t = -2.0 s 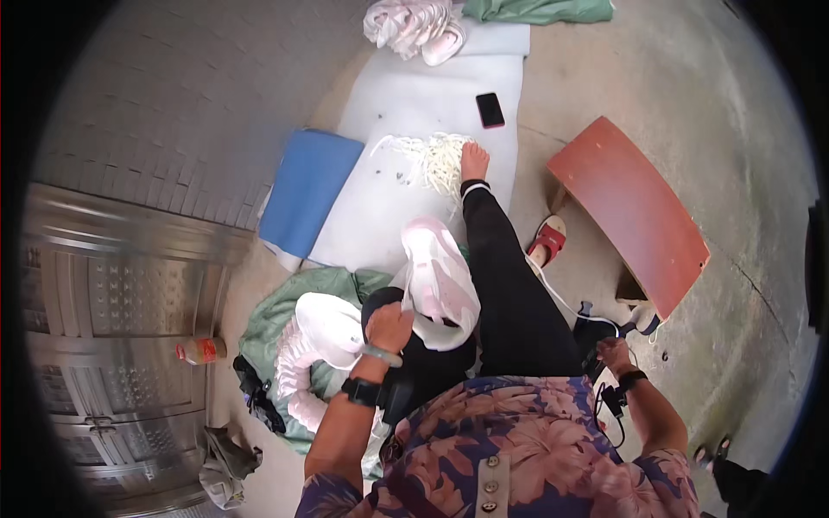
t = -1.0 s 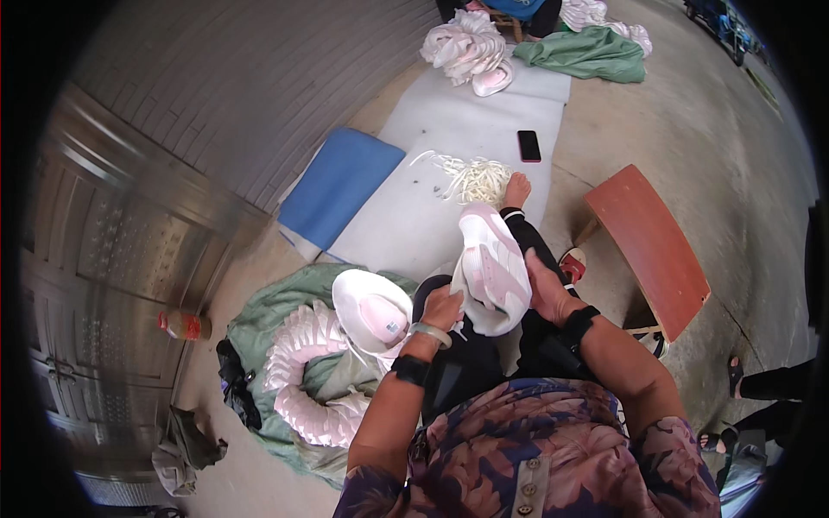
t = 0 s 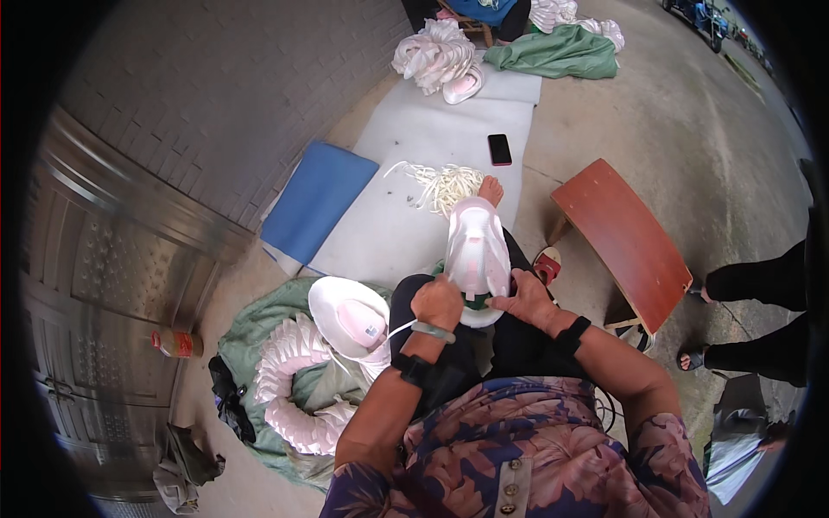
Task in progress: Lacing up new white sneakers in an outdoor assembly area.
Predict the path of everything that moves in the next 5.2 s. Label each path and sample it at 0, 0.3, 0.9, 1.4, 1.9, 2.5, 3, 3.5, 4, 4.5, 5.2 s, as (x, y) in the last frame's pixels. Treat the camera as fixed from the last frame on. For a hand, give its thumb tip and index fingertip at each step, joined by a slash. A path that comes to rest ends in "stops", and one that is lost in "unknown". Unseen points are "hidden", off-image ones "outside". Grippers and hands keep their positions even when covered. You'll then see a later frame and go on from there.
white and pink sneaker upper: (477, 256) (457, 253) (464, 254) (465, 234) (466, 251) (466, 249) (460, 255) (462, 232) (471, 247) stops
left hand: (452, 285)/(445, 290) (456, 287)/(446, 293) (451, 314)/(451, 298) (450, 307)/(445, 286) (437, 305)/(447, 285) (446, 297)/(458, 269) (439, 299)/(448, 274) (443, 304)/(449, 285) (461, 323)/(470, 298) (463, 321)/(462, 282) (469, 319)/(464, 283)
right hand: (494, 300)/(510, 285) (491, 277)/(497, 269) (488, 287)/(486, 282) (516, 233)/(514, 228) (501, 274)/(493, 269) (503, 276)/(495, 268) (485, 281)/(482, 269) (477, 203)/(473, 201) (484, 308)/(482, 267) (503, 275)/(494, 273) (502, 273)/(493, 273)

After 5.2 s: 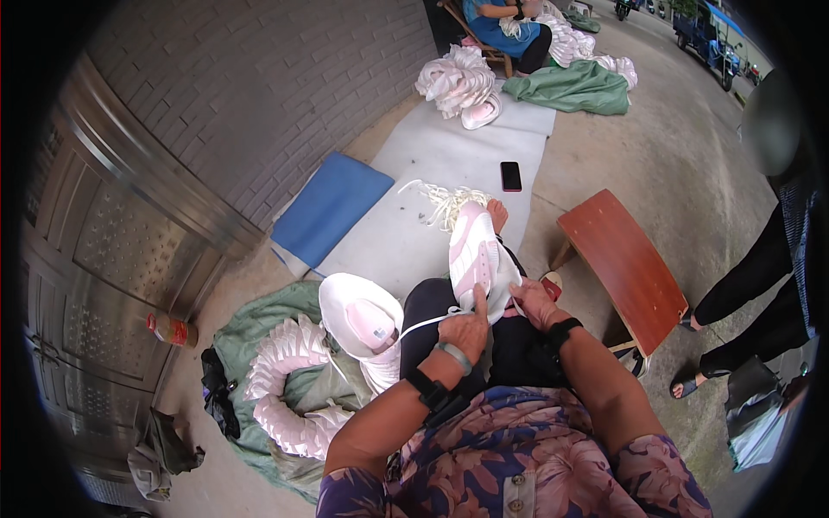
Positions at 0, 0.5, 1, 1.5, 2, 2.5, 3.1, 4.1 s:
white and pink sneaker upper: (478, 259) (461, 261) (462, 252) (469, 257) (472, 267) (459, 282) stops
white shoelace: hidden hidden hidden hidden hidden (530, 288) (533, 285) (468, 274)
left hand: (475, 323)/(473, 288) (476, 319)/(475, 304) (483, 289)/(477, 284) (488, 298)/(493, 292) (460, 301)/(451, 288) (458, 321)/(453, 318) (462, 313)/(455, 311) (463, 314)/(455, 313)
right hand: (509, 284)/(500, 284) (491, 299)/(491, 296) (499, 288)/(498, 284) (502, 285)/(498, 275) (498, 289)/(499, 270) (488, 304)/(489, 294) (491, 308)/(491, 297) (478, 274)/(476, 274)

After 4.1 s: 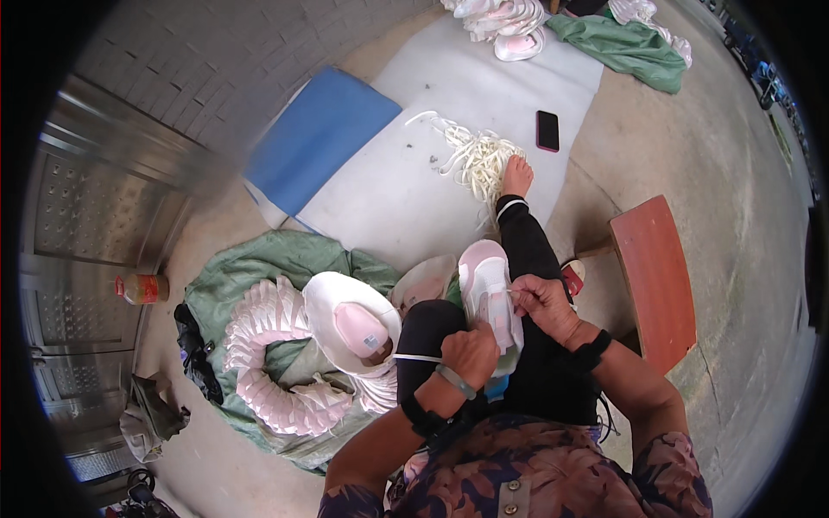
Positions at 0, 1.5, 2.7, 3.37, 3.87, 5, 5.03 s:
white and pink sneaker upper: (490, 298) (500, 303) (501, 306) (503, 299) (505, 283) (511, 294) (510, 295)
left hand: (490, 343)/(479, 340) (495, 296)/(485, 290) (497, 294)/(489, 290) (500, 298)/(494, 281) (506, 293)/(497, 274) (510, 285)/(506, 272) (511, 284)/(507, 272)
right hand: (515, 294)/(513, 295) (520, 292)/(519, 287) (517, 291)/(519, 291) (527, 283)/(521, 276) (523, 276)/(529, 277) (521, 267)/(521, 264) (521, 268)/(521, 265)

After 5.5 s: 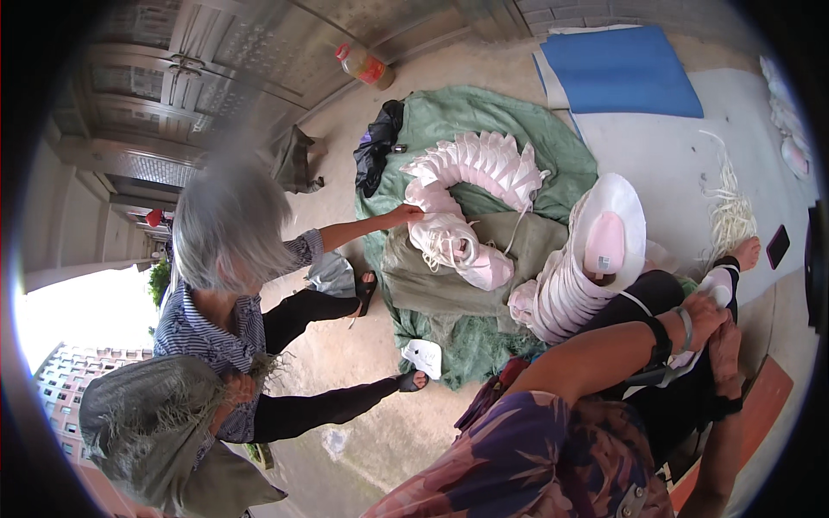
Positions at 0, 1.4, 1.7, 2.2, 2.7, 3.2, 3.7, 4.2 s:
left hand: (709, 330)/(717, 322) (497, 257)/(483, 248) (496, 252)/(485, 244) (486, 266)/(482, 269) (482, 271)/(477, 273) (449, 256)/(430, 249) (477, 268)/(468, 244) (481, 267)/(469, 248)
right hand: (716, 318)/(717, 316) (733, 319)/(736, 308) (725, 317)/(728, 312) (726, 316)/(723, 315) (724, 321)/(724, 312) (726, 315)/(725, 305) (730, 316)/(730, 305) (723, 313)/(723, 301)

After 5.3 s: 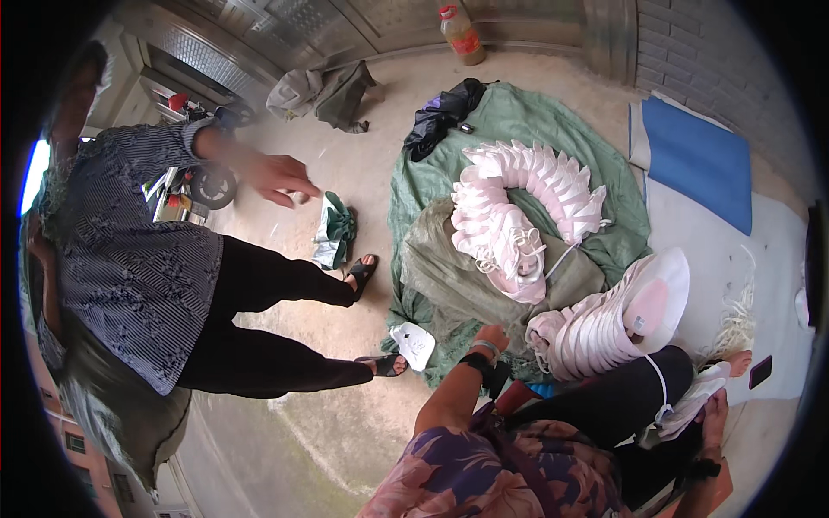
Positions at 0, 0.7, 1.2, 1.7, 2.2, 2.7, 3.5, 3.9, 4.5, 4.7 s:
white and pink sneaker upper: (694, 399) (691, 398) (689, 402) (689, 401) (680, 403) stops
white shoelace: hidden hidden hidden hidden (698, 403) (698, 402) (697, 400) (696, 400) (692, 382) (682, 376)
left hand: (507, 338)/(501, 334) (512, 343)/(505, 341) (520, 344)/(514, 341) (524, 332)/(519, 329) (687, 383)/(696, 380) (686, 405)/(687, 396) (692, 397)/(701, 395) (693, 397)/(697, 394) (673, 341)/(670, 342) (642, 324)/(642, 320)
right hand: (711, 398)/(709, 394) (711, 399)/(708, 399) (709, 403)/(705, 405) (708, 405)/(706, 403) (699, 410)/(701, 408) (698, 414)/(701, 413) (694, 407)/(696, 407) (693, 406)/(694, 407) (696, 420)/(704, 411) (697, 421)/(704, 411)

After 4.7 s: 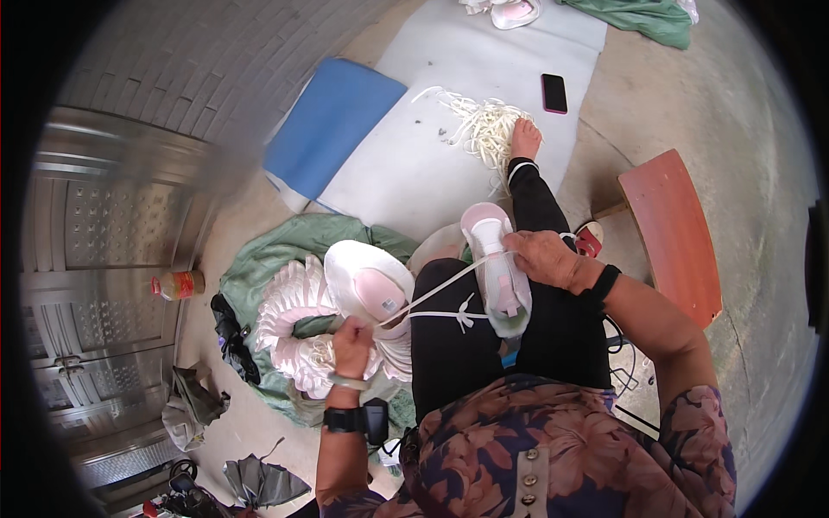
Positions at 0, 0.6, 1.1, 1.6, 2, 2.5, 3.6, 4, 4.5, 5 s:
white shoelace: (447, 282) (486, 252) (482, 267) (487, 256) (486, 251) (490, 258) (528, 232) (525, 233) (524, 233) (510, 241)
left hand: (373, 322)/(369, 322) (397, 264)/(398, 260) (213, 278)/(213, 275) (163, 295)/(162, 290) (133, 306)/(133, 301) (152, 300)/(149, 298) (490, 285)/(491, 280) (490, 286)/(494, 275) (491, 284)/(493, 277) (456, 260)/(455, 265)
right hand: (522, 255)/(512, 246) (566, 241)/(573, 238) (706, 172)/(706, 166) (571, 115)/(572, 107) (521, 121)/(523, 118) (623, 132)/(622, 120) (517, 252)/(519, 255) (514, 248)/(514, 253) (509, 250)/(510, 253) (510, 255)/(515, 250)

